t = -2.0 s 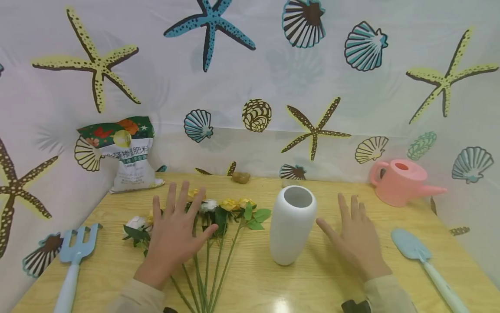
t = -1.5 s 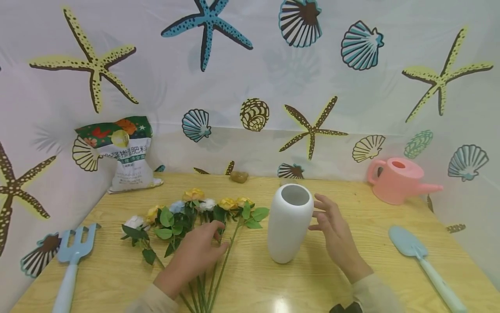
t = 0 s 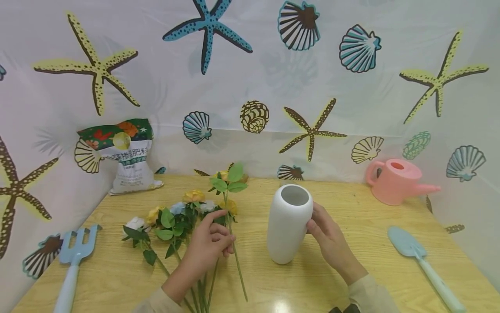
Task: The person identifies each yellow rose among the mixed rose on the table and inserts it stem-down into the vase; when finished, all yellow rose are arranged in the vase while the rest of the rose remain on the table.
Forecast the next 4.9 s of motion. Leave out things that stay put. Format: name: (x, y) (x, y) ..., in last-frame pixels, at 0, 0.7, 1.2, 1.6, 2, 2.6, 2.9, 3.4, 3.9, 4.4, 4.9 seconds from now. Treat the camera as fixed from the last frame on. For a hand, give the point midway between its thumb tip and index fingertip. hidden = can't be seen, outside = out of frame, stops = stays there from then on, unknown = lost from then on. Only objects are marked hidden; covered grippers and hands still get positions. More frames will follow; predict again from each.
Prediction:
yellow rose: (228, 211) (184, 192) (189, 171) (197, 162) (210, 158) (243, 154) (250, 155) (264, 159) (306, 193) stops
left hand: (227, 218) (195, 192) (203, 173) (214, 167) (233, 168) (258, 174) (262, 174) (269, 173) (272, 178) (263, 177) (233, 190)

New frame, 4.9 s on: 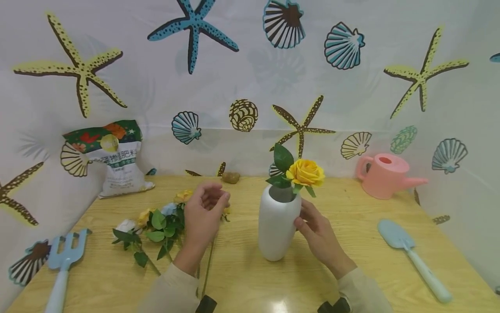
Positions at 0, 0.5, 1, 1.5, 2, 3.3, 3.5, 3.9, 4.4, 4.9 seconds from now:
yellow rose: (217, 231) (217, 231) (217, 231) (219, 231) (212, 212) (184, 163) (188, 159) (204, 161) (228, 154) (245, 155)
left hand: (223, 189) (211, 232) (212, 247) (215, 246) (211, 218) (191, 165) (198, 164) (216, 166) (240, 166) (254, 169)

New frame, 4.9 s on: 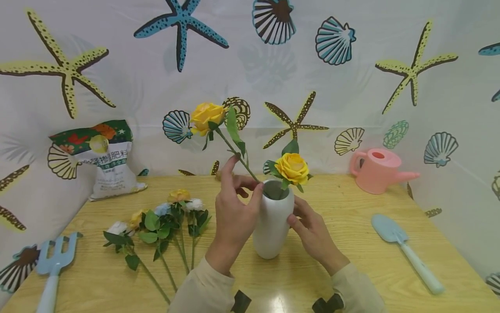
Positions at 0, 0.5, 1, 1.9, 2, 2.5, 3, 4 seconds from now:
yellow rose: (236, 154) (236, 158) (254, 166) (263, 171) stops
left hand: (245, 168) (241, 168) (254, 177) (259, 181) (258, 182) (217, 194) (179, 221) (176, 221)

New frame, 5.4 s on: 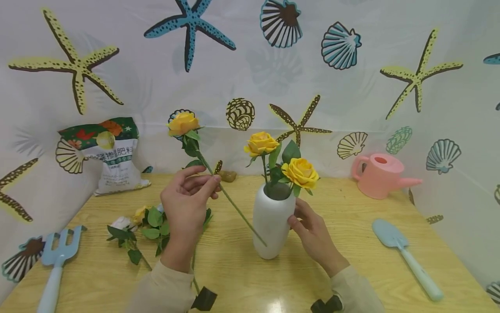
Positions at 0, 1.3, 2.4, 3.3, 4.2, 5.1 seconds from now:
yellow rose: (208, 167) (225, 158) (247, 160) (256, 161) (261, 166) (259, 170)
left hand: (208, 170) (229, 164) (249, 169) (254, 171) (255, 170) (230, 179)

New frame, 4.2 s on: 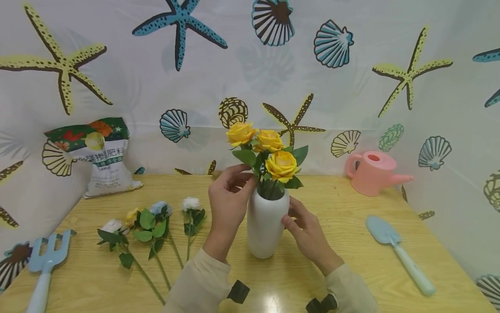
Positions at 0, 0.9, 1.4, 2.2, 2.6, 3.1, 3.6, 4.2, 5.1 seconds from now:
yellow rose: (149, 239) (149, 239) (149, 239) (145, 238) (144, 239) (142, 237) (140, 229) (160, 217) (213, 177)
left hand: (248, 170) (223, 180) (170, 196) (155, 232) (152, 230) (143, 224) (142, 217) (164, 203) (211, 171)

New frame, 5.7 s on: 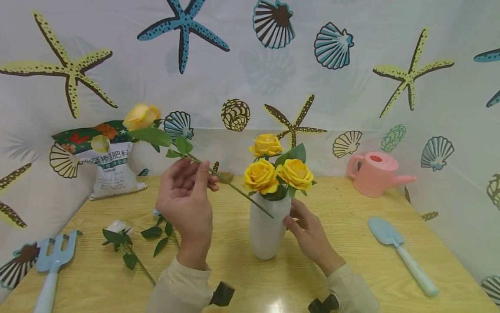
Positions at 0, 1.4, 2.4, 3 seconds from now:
yellow rose: (191, 157) (171, 158) (246, 160) (247, 163)
left hand: (198, 160) (182, 160) (241, 179) (234, 174)

